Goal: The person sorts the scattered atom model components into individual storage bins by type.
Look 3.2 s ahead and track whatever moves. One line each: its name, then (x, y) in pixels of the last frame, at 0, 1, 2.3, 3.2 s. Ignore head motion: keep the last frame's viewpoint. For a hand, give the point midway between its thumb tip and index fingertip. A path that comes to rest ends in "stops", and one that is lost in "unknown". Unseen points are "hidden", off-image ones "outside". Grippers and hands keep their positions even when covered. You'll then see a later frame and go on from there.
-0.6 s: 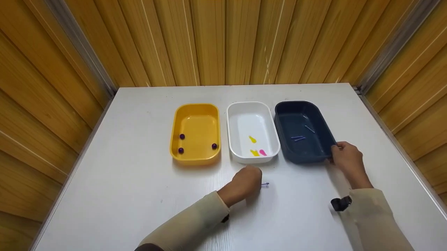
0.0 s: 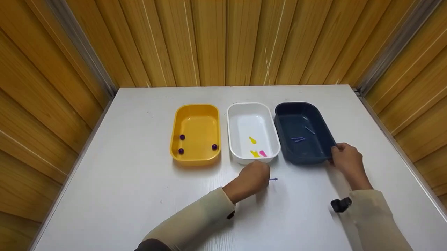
small purple bond stick: (273, 179) (288, 160) hidden (303, 138)
left hand: (268, 180) (284, 165) (295, 152) (272, 147)

